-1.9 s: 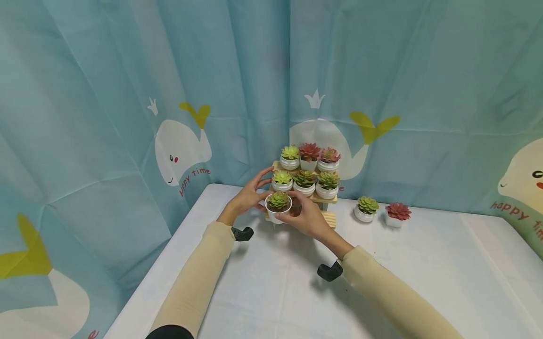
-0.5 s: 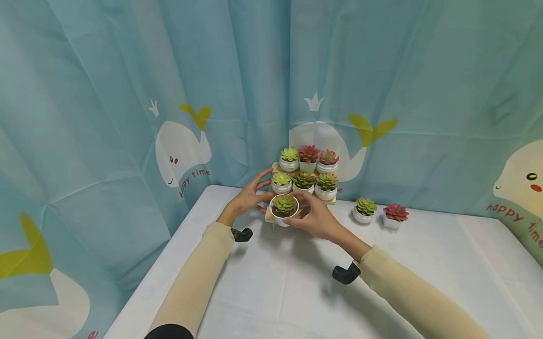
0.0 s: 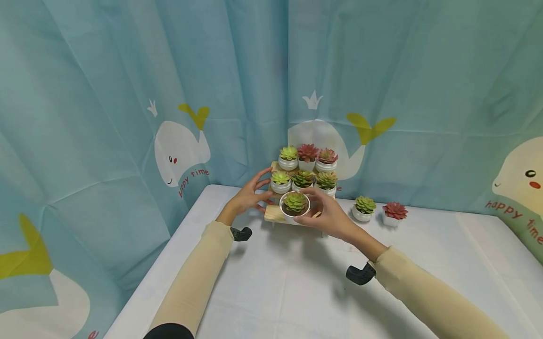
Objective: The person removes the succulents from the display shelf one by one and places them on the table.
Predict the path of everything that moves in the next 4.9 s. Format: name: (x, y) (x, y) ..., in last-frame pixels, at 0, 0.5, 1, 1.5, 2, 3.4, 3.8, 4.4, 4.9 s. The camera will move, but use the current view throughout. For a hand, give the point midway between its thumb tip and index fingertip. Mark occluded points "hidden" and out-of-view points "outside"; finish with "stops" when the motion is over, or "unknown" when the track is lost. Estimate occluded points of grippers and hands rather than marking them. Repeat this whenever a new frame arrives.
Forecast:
green succulent in wide white pot: (294, 206) (319, 209) (355, 208) (391, 205) (413, 202) (429, 213) stops
right hand: (297, 205) (322, 208) (358, 209) (396, 206) (419, 204) (437, 213) stops

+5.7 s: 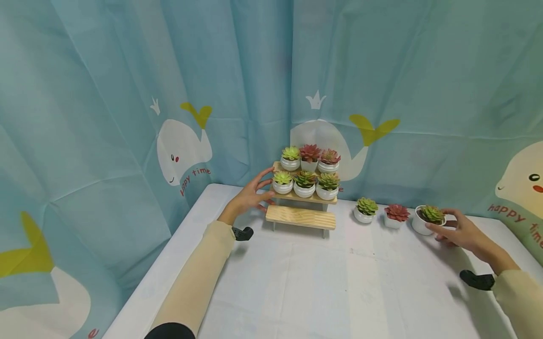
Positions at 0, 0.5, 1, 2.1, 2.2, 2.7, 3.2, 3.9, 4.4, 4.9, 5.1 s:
right hand: (438, 219) (447, 215) (450, 209) (411, 185) (405, 183) (387, 181) (374, 180) (344, 181) (333, 186) stops

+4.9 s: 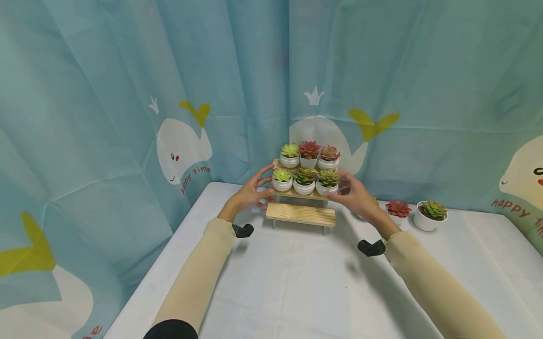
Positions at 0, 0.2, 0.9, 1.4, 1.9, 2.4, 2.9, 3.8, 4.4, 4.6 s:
pale green succulent in round white pot: (327, 183) (327, 183) (328, 183) (331, 183) (340, 185) (348, 189) (358, 199) (367, 223) (366, 231) (365, 233)
right hand: (330, 183) (330, 183) (329, 183) (332, 184) (341, 186) (350, 191) (360, 202) (369, 226) (368, 233) (367, 235)

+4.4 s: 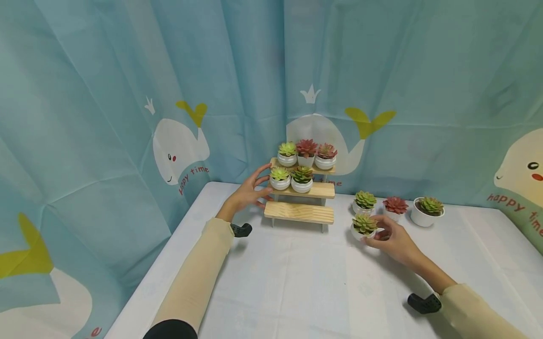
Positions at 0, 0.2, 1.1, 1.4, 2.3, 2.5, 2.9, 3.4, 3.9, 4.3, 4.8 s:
right hand: (366, 230) (365, 232) (366, 233) (366, 233) (376, 225) (379, 222) (387, 211) (386, 201) (377, 191) (358, 184) (333, 179)

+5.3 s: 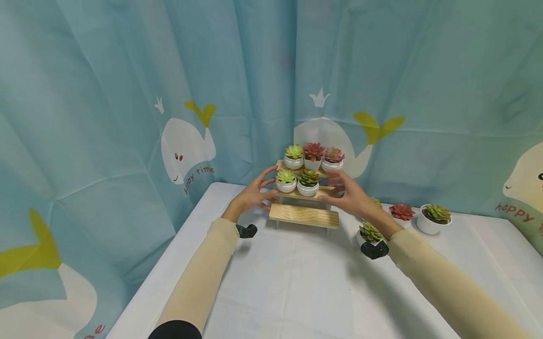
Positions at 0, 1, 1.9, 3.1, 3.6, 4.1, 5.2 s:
dark green succulent in round white pot: (308, 183) (308, 183) (308, 183) (314, 181) (321, 185) (341, 191) (394, 209)
right hand: (322, 184) (311, 186) (311, 184) (317, 182) (323, 188) (344, 193) (400, 212)

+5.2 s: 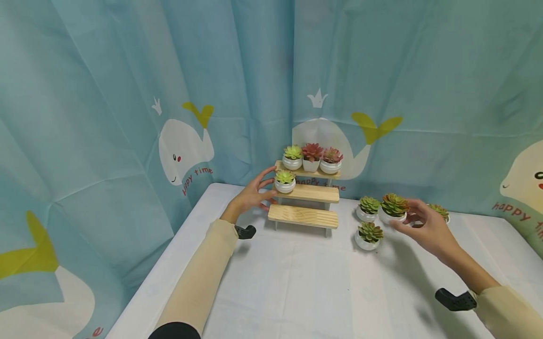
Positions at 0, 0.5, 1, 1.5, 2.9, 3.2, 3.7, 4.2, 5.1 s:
dark green succulent in round white pot: (393, 209) (405, 222) (406, 235) (403, 240) stops
right hand: (398, 212) (411, 224) (411, 237) (408, 244) (409, 244) (409, 245) (413, 240) (423, 227) (414, 208)

